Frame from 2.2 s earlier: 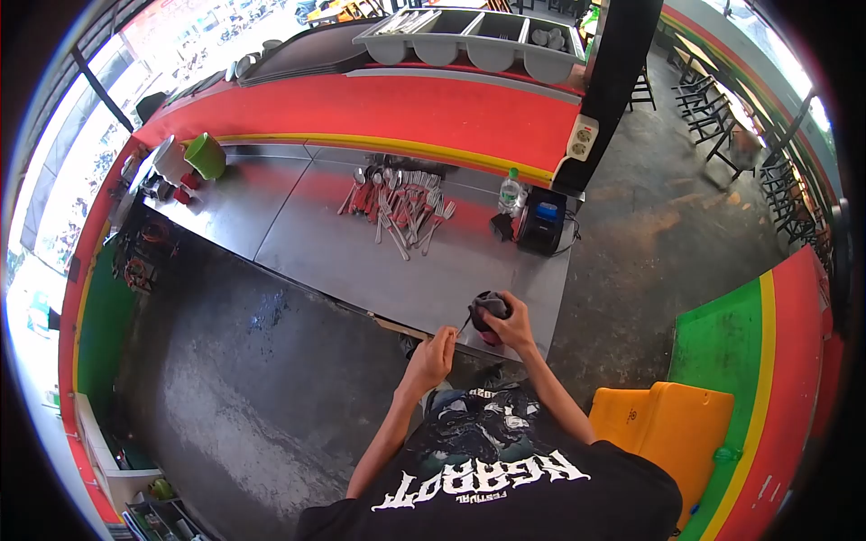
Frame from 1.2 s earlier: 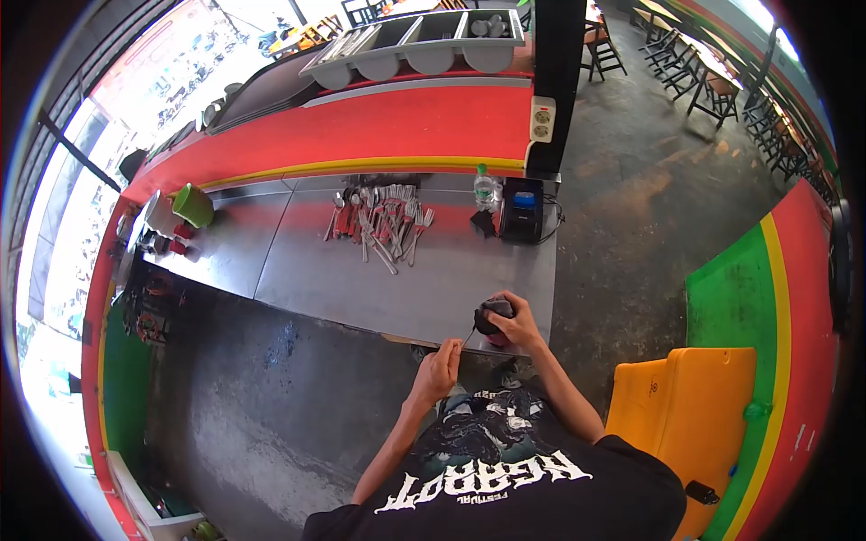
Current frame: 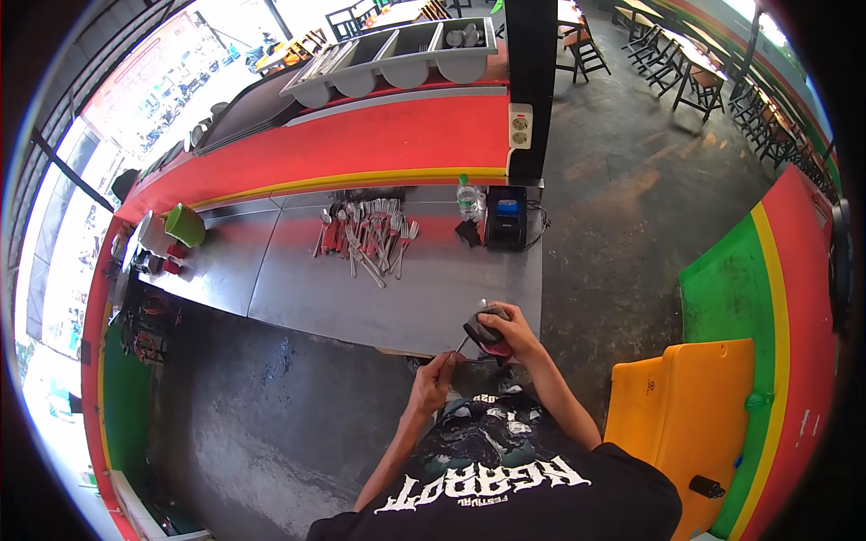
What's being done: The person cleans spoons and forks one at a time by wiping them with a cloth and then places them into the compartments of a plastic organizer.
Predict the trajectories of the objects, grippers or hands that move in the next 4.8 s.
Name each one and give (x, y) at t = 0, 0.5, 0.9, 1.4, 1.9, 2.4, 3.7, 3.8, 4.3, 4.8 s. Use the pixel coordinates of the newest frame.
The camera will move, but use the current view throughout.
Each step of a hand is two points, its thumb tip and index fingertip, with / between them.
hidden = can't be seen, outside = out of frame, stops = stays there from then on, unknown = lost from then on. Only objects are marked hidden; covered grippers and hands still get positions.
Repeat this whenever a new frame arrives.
dark cloth with pink patch: (487, 333) (512, 304) (482, 321) (510, 313) (481, 339) (474, 353) (473, 345) (471, 349) (473, 352) (477, 352)
metal spoon: (467, 339) (479, 336) (460, 341) (464, 327) (470, 309) (437, 329) (432, 326) (429, 328) (421, 314) (428, 309)
left hand: (453, 357)/(461, 361) (458, 361)/(469, 368) (454, 350)/(463, 358) (451, 351)/(464, 363) (444, 340)/(456, 346) (439, 325)/(446, 331) (435, 326)/(445, 327) (431, 324)/(440, 327) (415, 307)/(424, 311) (431, 308)/(438, 315)
right hand: (482, 317)/(480, 318) (522, 280)/(516, 287) (473, 312)/(480, 293) (512, 290)/(509, 294) (469, 320)/(465, 327) (454, 346)/(457, 342) (446, 347)/(446, 330) (444, 349)/(444, 332) (447, 354)/(450, 336) (453, 350)/(458, 335)

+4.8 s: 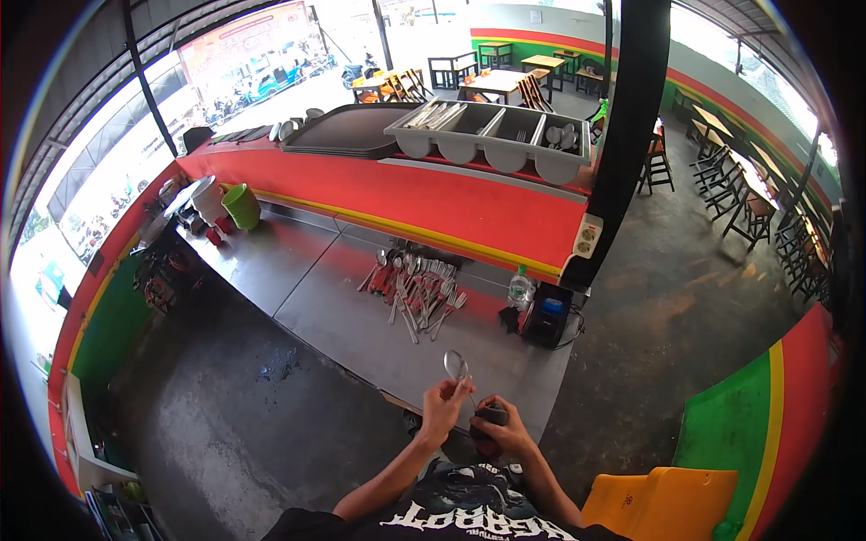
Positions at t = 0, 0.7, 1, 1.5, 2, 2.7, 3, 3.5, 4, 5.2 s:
dark cloth with pink patch: (487, 429) (501, 402) (502, 367) (478, 364) (478, 364) (478, 364) (471, 362) (464, 365) (462, 365) (454, 341)
metal spoon: (463, 380) (435, 339) (444, 324) (463, 281) (538, 115) (528, 117) hidden hidden hidden hidden
left hand: (467, 380)/(470, 387) (429, 324)/(438, 328) (441, 314)/(449, 316) (467, 266)/(476, 273) (541, 113)/(543, 123) (532, 103)/(529, 108) (455, 249)/(448, 255) (435, 328)/(431, 321) (431, 333)/(428, 329) (408, 335)/(413, 334)
right hand: (473, 421)/(481, 410) (499, 390)/(506, 381) (476, 362)/(474, 356) (461, 306)/(456, 304) (538, 146)/(543, 148) (541, 145)/(552, 141) (462, 370)/(482, 359) (463, 370)/(479, 361) (462, 369)/(477, 361) (460, 346)/(475, 340)

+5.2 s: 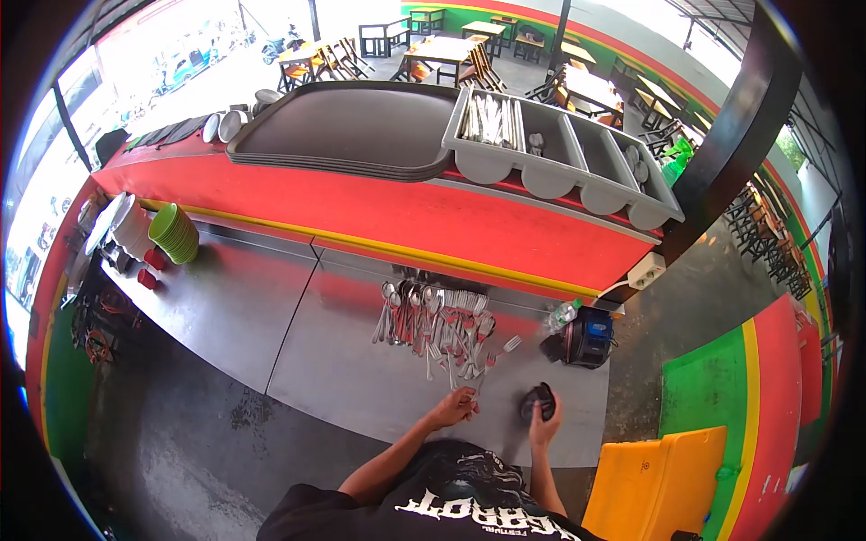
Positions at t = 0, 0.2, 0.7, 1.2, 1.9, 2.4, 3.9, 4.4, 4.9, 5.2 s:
dark cloth with pink patch: (539, 403) (489, 399) (497, 389) (509, 386) (481, 381) (492, 371) (500, 385) (503, 401) (488, 394) (495, 376)
metal fork: (480, 385) (493, 382) (484, 411) (474, 403) (468, 406) (471, 401) (474, 394) (475, 403) (474, 411) (482, 399)
left hand: (474, 402)/(476, 397) (481, 410)/(484, 406) (475, 429)/(477, 423) (464, 421)/(464, 419) (463, 417)/(461, 413) (461, 418)/(459, 409) (461, 413)/(457, 404) (468, 408)/(475, 415) (469, 421)/(472, 428) (475, 413)/(481, 421)
right hand: (539, 403)/(553, 393) (487, 409)/(494, 389) (499, 392)/(505, 379) (500, 392)/(507, 379) (482, 389)/(486, 374) (491, 372)/(499, 362) (502, 381)/(513, 374) (500, 403)/(502, 396) (483, 396)/(490, 387) (493, 378)/(500, 372)

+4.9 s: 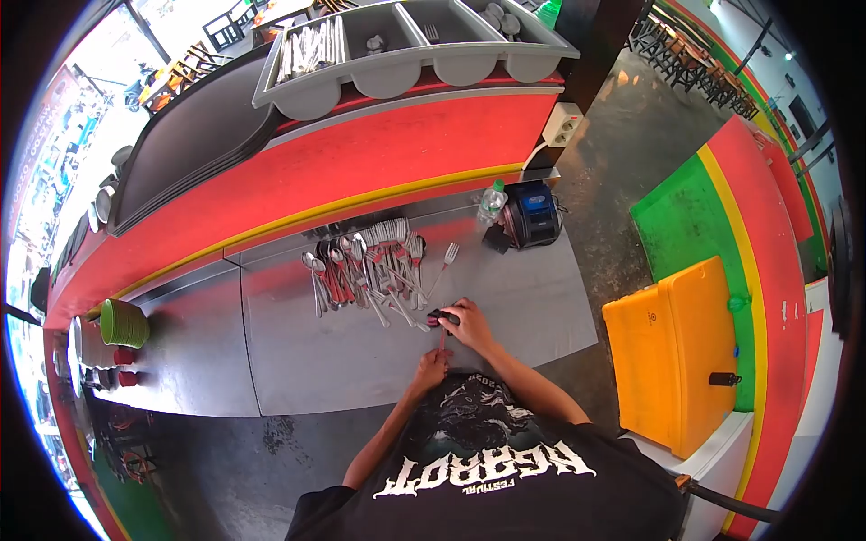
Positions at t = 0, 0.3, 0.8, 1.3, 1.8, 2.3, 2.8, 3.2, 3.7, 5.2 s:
dark cloth with pink patch: (442, 319) (442, 298) (441, 338) (446, 320) (461, 301) (430, 345) (433, 315) (436, 314) (440, 315) (444, 318)
metal fork: (442, 339) (440, 327) (440, 323) (443, 336) (435, 302) (439, 324) (437, 338) (391, 302) (397, 303) (440, 34)
left hand: (442, 351)/(450, 357) (438, 345)/(450, 350) (440, 340)/(450, 343) (446, 346)/(455, 348) (431, 333)/(445, 333) (438, 360)/(447, 365) (436, 348)/(445, 361) (399, 319)/(415, 336) (403, 319)/(417, 336) (446, 183)/(457, 203)
right hand: (442, 322)/(444, 310) (443, 299)/(448, 290) (438, 333)/(437, 322) (444, 319)/(451, 308) (461, 286)/(462, 287) (427, 347)/(429, 335) (431, 316)/(437, 305) (434, 310)/(442, 301) (439, 312)/(448, 295) (461, 190)/(453, 191)

